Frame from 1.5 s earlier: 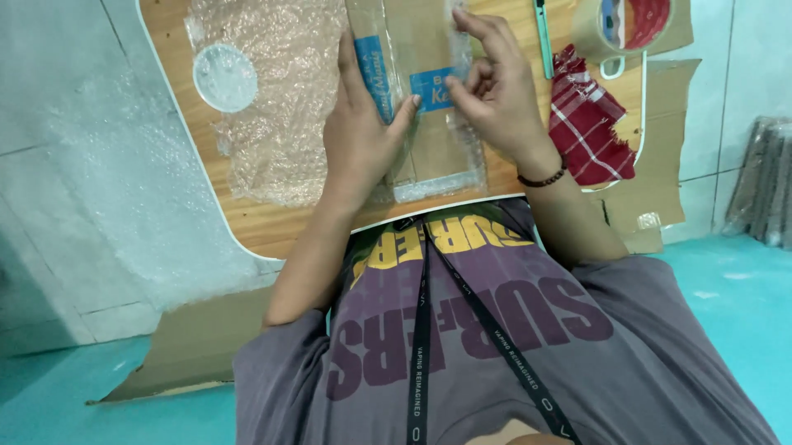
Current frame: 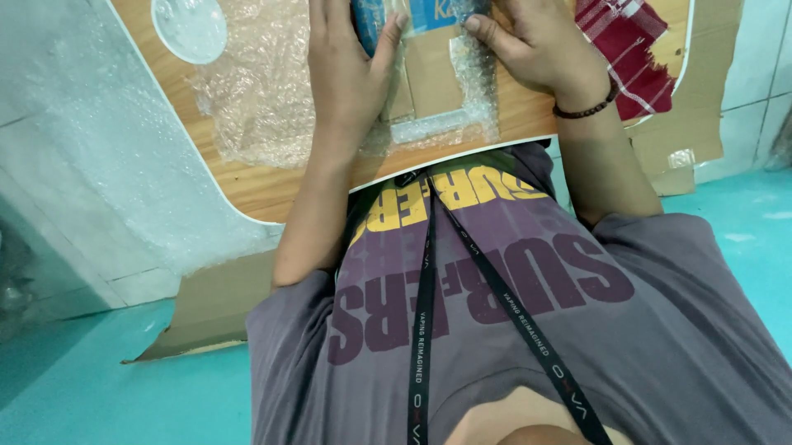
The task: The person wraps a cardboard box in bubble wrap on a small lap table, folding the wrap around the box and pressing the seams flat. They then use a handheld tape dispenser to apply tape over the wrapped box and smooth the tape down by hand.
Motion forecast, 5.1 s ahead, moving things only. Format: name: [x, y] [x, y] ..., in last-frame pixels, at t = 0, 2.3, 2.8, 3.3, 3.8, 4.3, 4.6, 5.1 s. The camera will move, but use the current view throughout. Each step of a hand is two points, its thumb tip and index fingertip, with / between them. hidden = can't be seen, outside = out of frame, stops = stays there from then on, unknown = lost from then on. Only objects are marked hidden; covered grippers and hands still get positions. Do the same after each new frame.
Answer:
flat cardboard box with blue labels: [421, 27] [433, 1] [422, 4] outside outside [433, 6] stops
bubble wrap sheet: [291, 62] [316, 18] [298, 26] outside [321, 4] [306, 21] stops
red tape dispenser: hidden hidden outside outside outside outside [446, 48] [435, 45]
left hand: [400, 16]/outside [409, 102]/[408, 76] [417, 105]/[419, 88] [419, 99]/[422, 85] [427, 102]/[434, 90] [401, 79]/[380, 40] [430, 86]/outside [416, 72]/[407, 10]
right hand: [471, 21]/outside outside outside outside unknown

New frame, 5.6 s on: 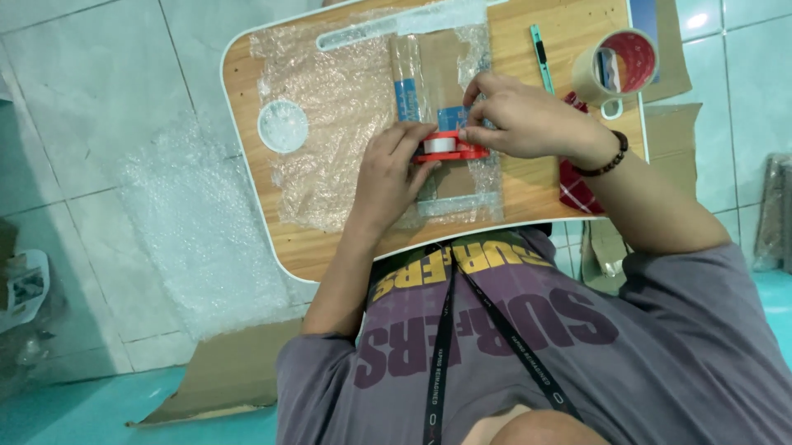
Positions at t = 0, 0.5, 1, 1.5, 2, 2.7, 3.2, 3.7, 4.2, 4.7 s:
right hand: [466, 135]/[484, 139] [469, 142]/[486, 137] [495, 137]/[502, 133] [497, 140]/[494, 139] [502, 141]/[498, 141] [494, 143]/[493, 138] [503, 133]/[508, 105] [490, 141]/[501, 85] [465, 123]/[454, 56] [475, 148]/[446, 75]

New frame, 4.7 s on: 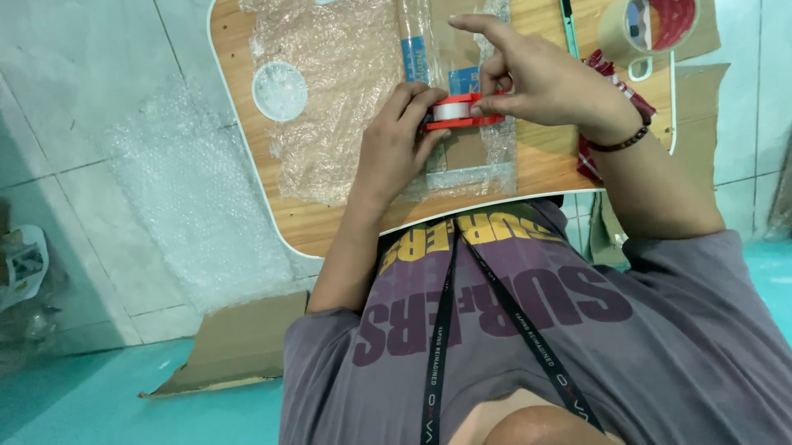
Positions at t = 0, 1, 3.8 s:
left hand: [445, 132]/[440, 93] [440, 134]/[435, 98] [418, 117]/[412, 89]
right hand: [487, 107]/[455, 21] [508, 114]/[514, 108] [599, 42]/[566, 43]

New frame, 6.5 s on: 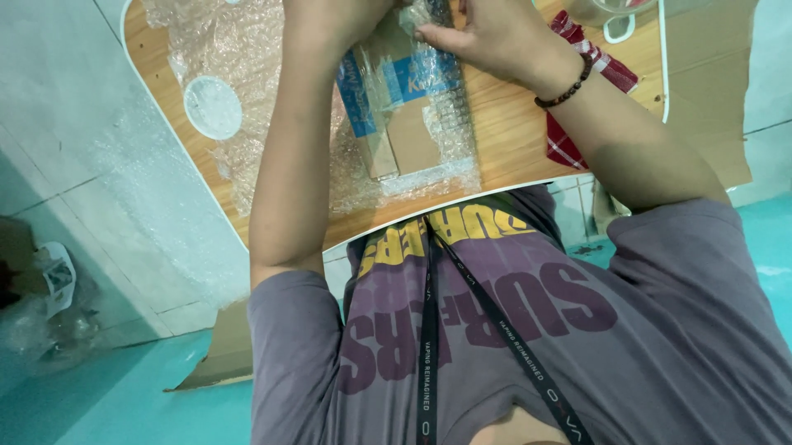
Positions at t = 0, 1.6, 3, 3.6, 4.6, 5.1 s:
flat cardboard box with blue labels: [403, 82] [396, 87] [423, 81] [423, 80] [413, 81] [411, 79]
bubble wrap sheet: [346, 87] [270, 107] [320, 113] [319, 113] [310, 116] [308, 114]
left hand: outside [377, 12]/outside [444, 101]/[428, 117] [440, 101]/[401, 99] [424, 104]/[391, 94] [418, 102]/[392, 86]
right hand: [423, 30]/[436, 6] [466, 7]/[465, 26] [452, 120]/[443, 69] [451, 120]/[441, 70] [447, 120]/[443, 69] [425, 28]/[444, 35]

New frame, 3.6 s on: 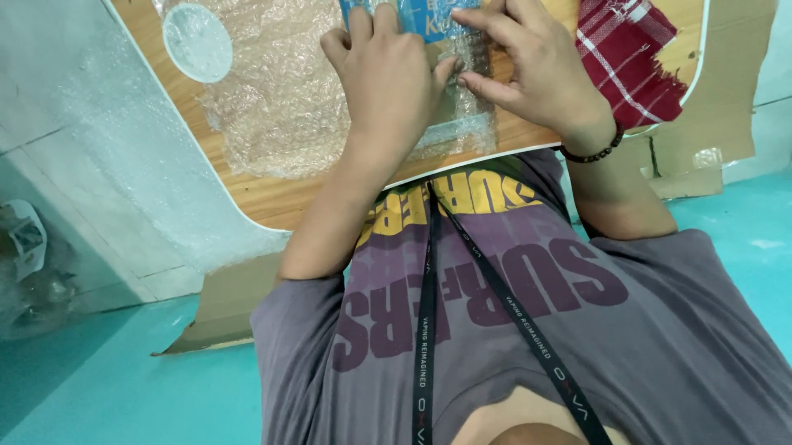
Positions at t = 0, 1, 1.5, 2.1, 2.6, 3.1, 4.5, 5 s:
flat cardboard box with blue labels: [436, 27] [424, 28] [422, 25] [398, 31] [416, 26] [416, 29] [430, 34] [431, 13]
bubble wrap sheet: [316, 62] [306, 64] [306, 61] [305, 55] [308, 63] [302, 75] [436, 48] [431, 17]
left hand: [452, 54]/[408, 50] [435, 57]/[398, 43] [428, 54]/[401, 32] [243, 87]/[178, 75] [213, 90]/[206, 87] [253, 56]/outside unknown
right hand: [464, 77]/[457, 15] [461, 76]/[461, 14] outside [399, 52]/[386, 12] [375, 73]/[361, 39] [375, 75]/[368, 35] [490, 114]/[501, 110] outside

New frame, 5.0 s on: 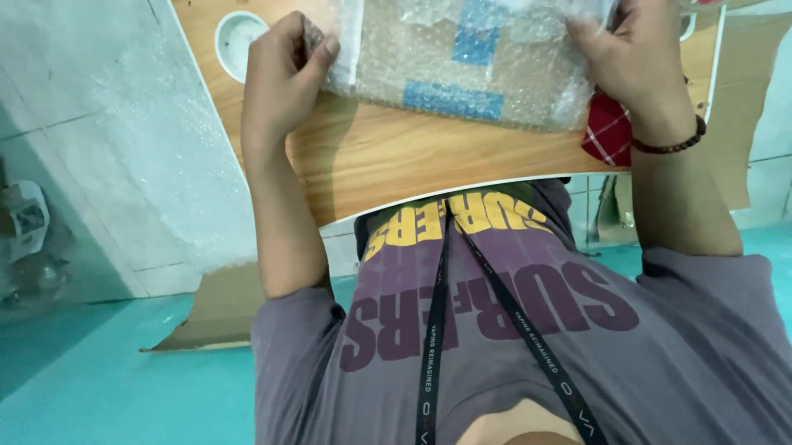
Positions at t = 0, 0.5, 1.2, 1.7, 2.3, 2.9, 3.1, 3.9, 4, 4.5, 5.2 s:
flat cardboard box with blue labels: [460, 52] [462, 50] [435, 113] [429, 118] [429, 28] [416, 46] [419, 46] [422, 51] [422, 47] [414, 82] [381, 75]
bubble wrap sheet: [460, 56] [461, 52] [435, 97] [428, 99] [429, 32] [417, 53] [420, 55] [423, 56] [423, 52] [414, 85] [381, 75]
left hand: [331, 41]/[316, 55] outside [323, 65]/[305, 72] [315, 66]/[310, 37] [294, 58]/[260, 31] [315, 105]/[324, 72] [349, 99]/[334, 87] [343, 76]/[309, 68] [347, 88]/[304, 72] [388, 75]/[331, 28] [449, 63]/outside
right hand: [570, 17]/[573, 10] [569, 10]/[580, 15] [520, 36]/[528, 8] [533, 51]/outside [542, 48]/[587, 20] [519, 98]/[498, 79] [477, 116]/[499, 88] [496, 79]/outside [495, 79]/outside [431, 136]/[492, 59] [410, 146]/[401, 130]

